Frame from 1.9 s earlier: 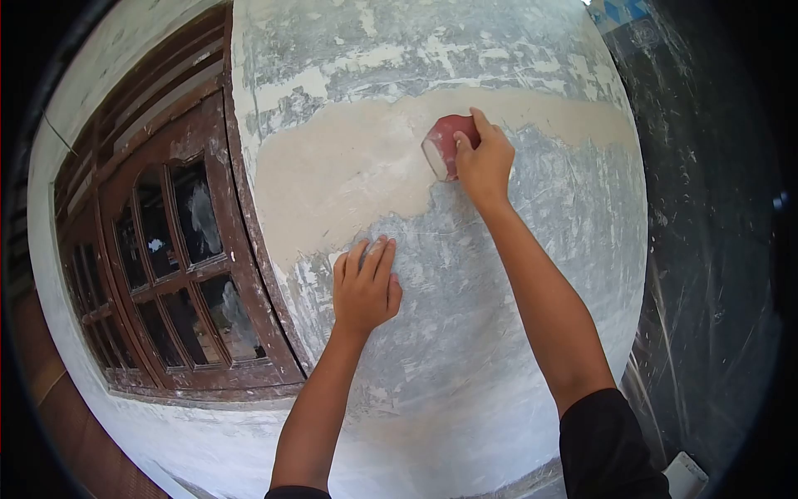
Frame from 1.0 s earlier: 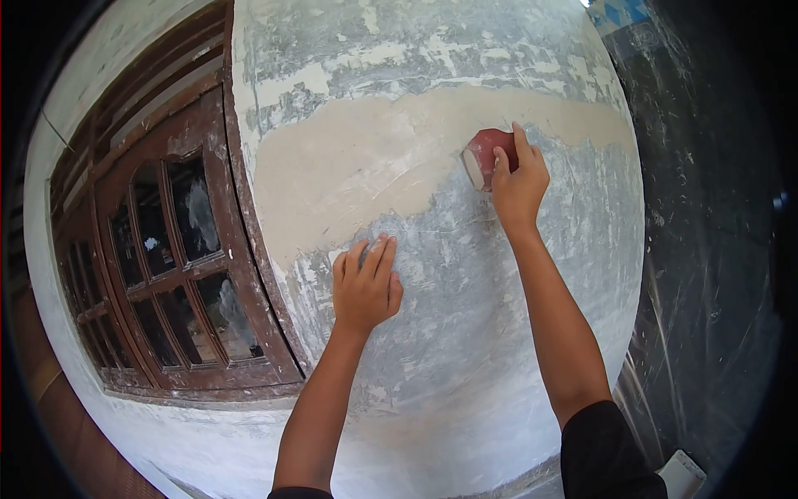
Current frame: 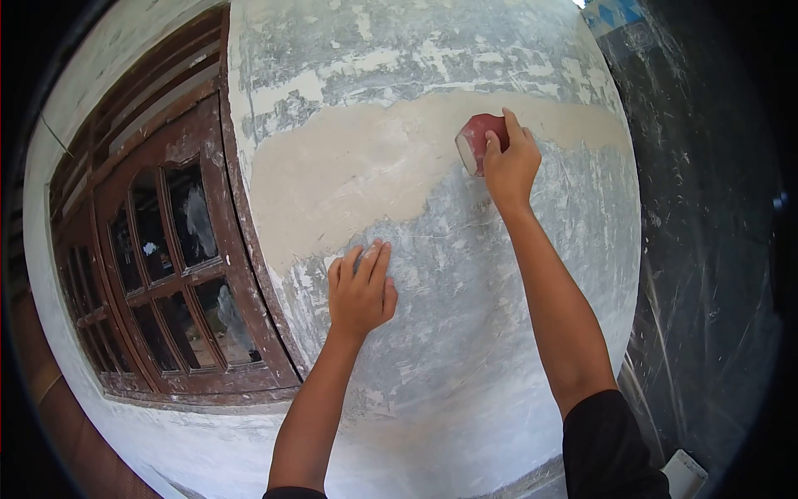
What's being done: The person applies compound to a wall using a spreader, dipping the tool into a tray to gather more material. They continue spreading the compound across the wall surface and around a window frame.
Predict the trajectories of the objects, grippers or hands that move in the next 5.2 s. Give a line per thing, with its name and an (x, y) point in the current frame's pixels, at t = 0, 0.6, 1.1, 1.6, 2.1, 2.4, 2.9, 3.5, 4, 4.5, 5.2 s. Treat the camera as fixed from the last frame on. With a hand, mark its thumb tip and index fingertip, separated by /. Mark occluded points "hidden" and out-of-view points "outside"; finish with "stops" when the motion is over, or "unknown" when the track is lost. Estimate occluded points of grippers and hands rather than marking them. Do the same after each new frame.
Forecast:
red plastic spreader: (483, 143) (439, 157) (414, 192) (407, 188) (457, 182) (373, 197) (374, 205) (451, 189) (489, 192) (537, 249) (643, 327)
right hand: (489, 135)/(505, 109) (448, 149)/(455, 114) (423, 183)/(428, 146) (414, 181)/(422, 147) (464, 176)/(478, 148) (381, 190)/(387, 154) (381, 198)/(389, 166) (463, 180)/(478, 157) (494, 185)/(508, 165) (553, 243)/(555, 237) (655, 327)/(654, 317)

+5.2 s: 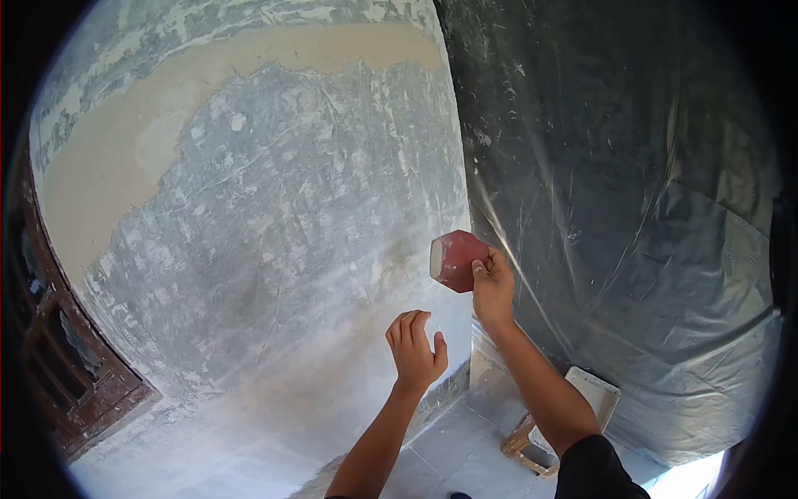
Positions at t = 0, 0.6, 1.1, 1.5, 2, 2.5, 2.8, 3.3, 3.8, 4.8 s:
red plastic spreader: (459, 261) (542, 350) (574, 414) (570, 436) (566, 439) (561, 436) (559, 436) (557, 440) (554, 437) (562, 442)
left hand: (437, 336)/(428, 312) (508, 390)/(510, 373) (537, 434)/(541, 422) (536, 453)/(539, 443) (537, 457)/(539, 449) (538, 460)/(530, 447) (541, 447)/(535, 448) (541, 441)/(539, 445) stops
right hand: (476, 261)/(474, 248) (551, 354)/(552, 346) (581, 417)/(583, 411) (579, 438)/(580, 434) (573, 442)/(572, 435) (568, 439)/(565, 432) (566, 435)/(562, 429) (562, 437)/(559, 433) (552, 433)/(558, 439) (552, 432)/(561, 447)

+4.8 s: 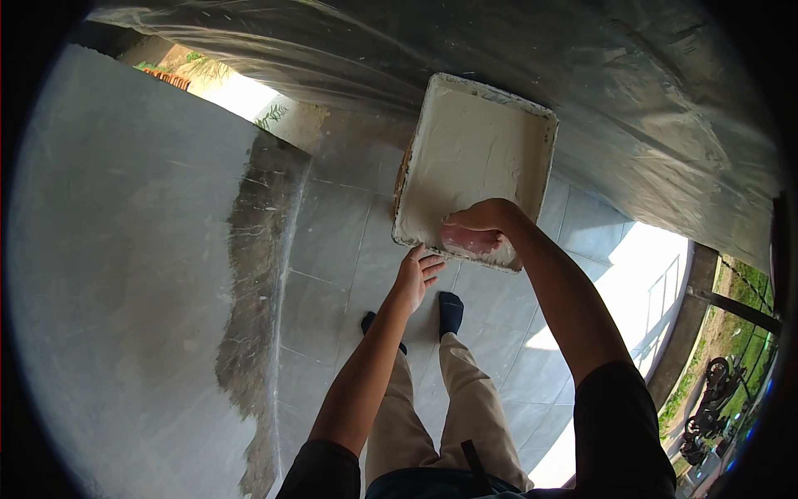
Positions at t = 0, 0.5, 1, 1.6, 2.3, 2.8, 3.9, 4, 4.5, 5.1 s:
red plastic spreader: (469, 236) (478, 223) (435, 200) (99, 280) hidden hidden hidden hidden hidden hidden
left hand: (421, 241)/(425, 244) (400, 239)/(399, 241) (359, 234)/(325, 206) (120, 342)/(75, 323) unknown
right hand: (440, 222)/(470, 243) (475, 191)/(472, 222) (470, 156)/(416, 185) (91, 212)/(86, 277) unknown

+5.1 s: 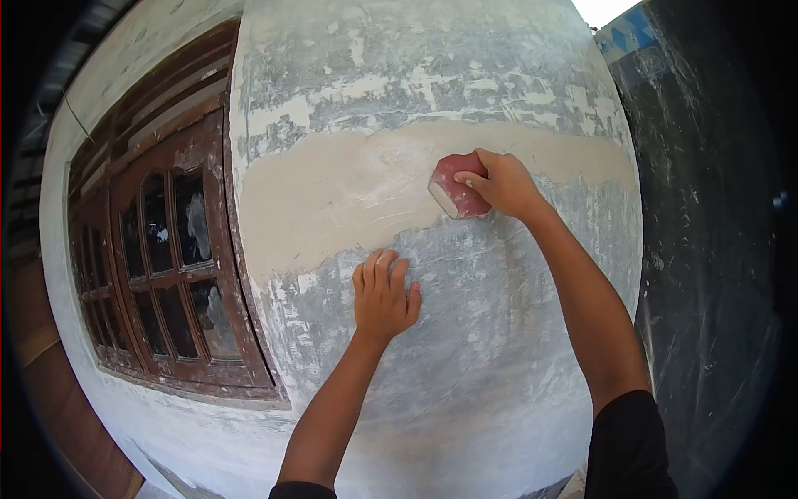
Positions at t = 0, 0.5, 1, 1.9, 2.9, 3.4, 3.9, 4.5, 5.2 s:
red plastic spreader: (459, 186) (445, 194) (469, 172) (424, 210) (449, 196) (423, 201) (431, 205) (482, 185) (436, 214)
right hand: (459, 177)/(478, 173) (445, 183)/(452, 177) (467, 156)/(474, 156) (422, 202)/(438, 196) (449, 176)/(472, 181) (437, 165)/(454, 180) (443, 170)/(459, 181) (485, 159)/(495, 178) (457, 183)/(471, 200)

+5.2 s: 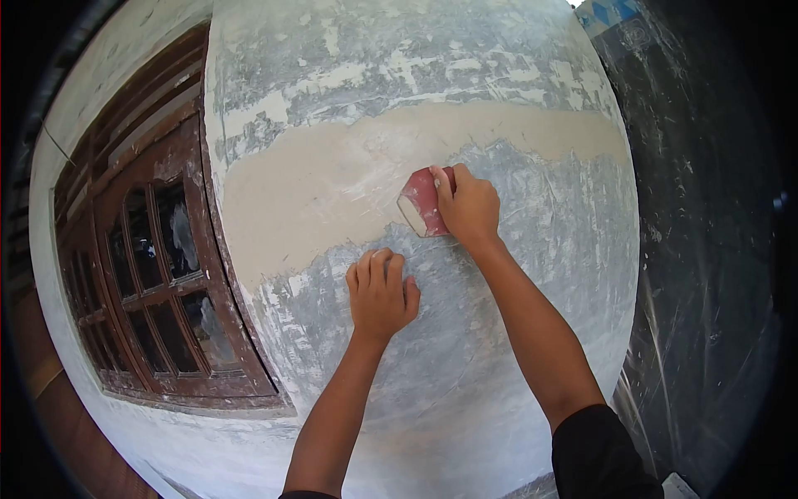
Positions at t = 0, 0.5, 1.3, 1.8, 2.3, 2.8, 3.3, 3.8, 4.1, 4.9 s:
red plastic spreader: (426, 201) (471, 179) (393, 200) (430, 188) (459, 178) (510, 215) (568, 267) (671, 365) (696, 424) hidden
left hand: (409, 280)/(401, 257) (409, 280)/(401, 258) (410, 280)/(400, 259) (410, 281)/(405, 255) (410, 282)/(409, 255) (414, 285)/(415, 258) (503, 336)/(507, 312) (620, 406)/(629, 389) (656, 457)/(663, 442) outside
right hand: (446, 166)/(462, 183) (474, 152)/(486, 170) (407, 162)/(425, 177) (449, 150)/(464, 165) (473, 149)/(483, 163) (534, 192)/(533, 202) (591, 257)/(586, 254) (691, 357)/(685, 353) (711, 418)/(708, 416) unknown

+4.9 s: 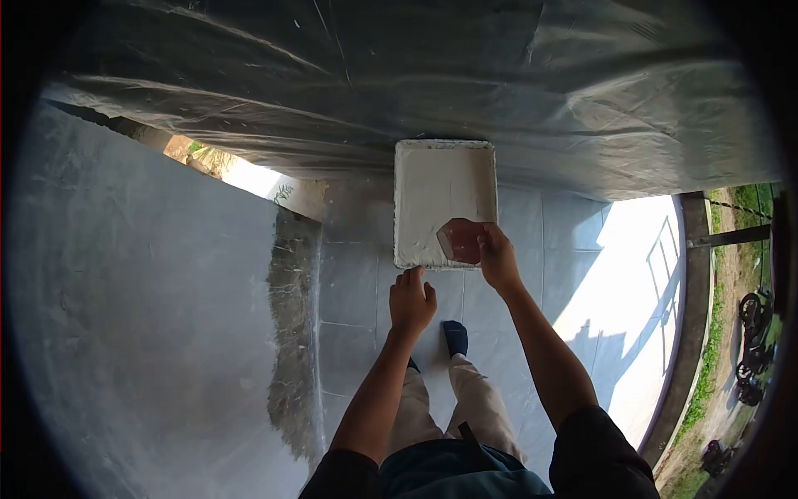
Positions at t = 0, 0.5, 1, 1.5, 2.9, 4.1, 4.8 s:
red plastic spreader: (461, 241) (460, 261) (413, 251) (408, 250) (407, 247) (369, 178) (77, 292)
left hand: (425, 285)/(421, 270) (427, 292)/(420, 282) (394, 270)/(395, 268) (392, 266)/(395, 267) (390, 267)/(395, 268) (329, 227)/(307, 202) (97, 360)/(65, 352)
right hand: (482, 237)/(478, 222) (477, 258)/(475, 250) (428, 251)/(417, 239) (418, 248)/(408, 242) (411, 242)/(405, 238) (395, 171)/(382, 163) (88, 296)/(77, 280)

